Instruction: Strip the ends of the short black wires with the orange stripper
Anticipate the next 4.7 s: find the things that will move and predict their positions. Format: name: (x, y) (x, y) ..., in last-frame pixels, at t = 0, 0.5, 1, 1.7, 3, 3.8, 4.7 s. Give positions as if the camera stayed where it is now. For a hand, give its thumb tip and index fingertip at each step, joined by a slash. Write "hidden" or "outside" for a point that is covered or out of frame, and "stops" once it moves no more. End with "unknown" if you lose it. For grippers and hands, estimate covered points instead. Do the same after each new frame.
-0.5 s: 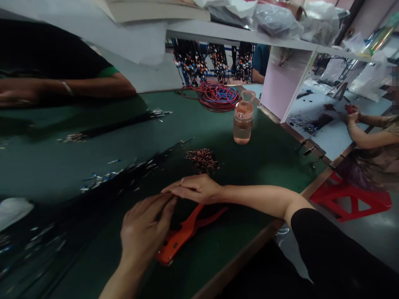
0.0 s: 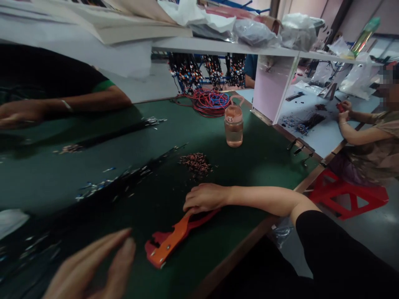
orange and red wire stripper: (176, 234) (152, 229) (141, 214) (111, 222) (127, 207) (164, 202) (156, 200)
short black wire: hidden hidden hidden (193, 181) (201, 177) (195, 170) (194, 169)
right hand: (184, 217)/(185, 213) (181, 210)/(177, 211) (178, 211)/(169, 204) (192, 181)/(195, 172) (201, 163)/(207, 171) (197, 166)/(197, 168) (194, 169)/(194, 174)

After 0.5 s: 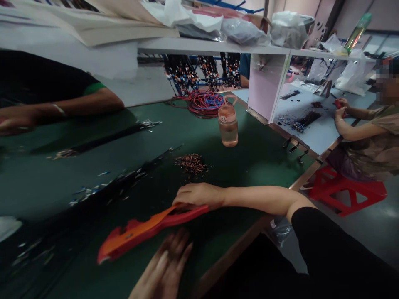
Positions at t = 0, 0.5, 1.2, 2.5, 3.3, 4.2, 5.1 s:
orange and red wire stripper: (147, 230) (134, 216) (102, 225) (118, 208) (158, 203) (149, 201) (158, 202)
short black wire: hidden hidden (188, 181) (197, 177) (189, 171) (188, 170) (193, 172)
left hand: (168, 245)/(173, 234) (169, 205)/(167, 196) (153, 216)/(162, 200) (159, 216)/(166, 213) (180, 221)/(189, 207) (174, 220)/(182, 206) (179, 220)/(185, 209)
right hand: (176, 211)/(173, 212) (174, 212)/(164, 205) (187, 181)/(190, 172) (196, 163)/(202, 171) (191, 166)/(191, 168) (189, 170)/(189, 175) (189, 174)/(191, 176)

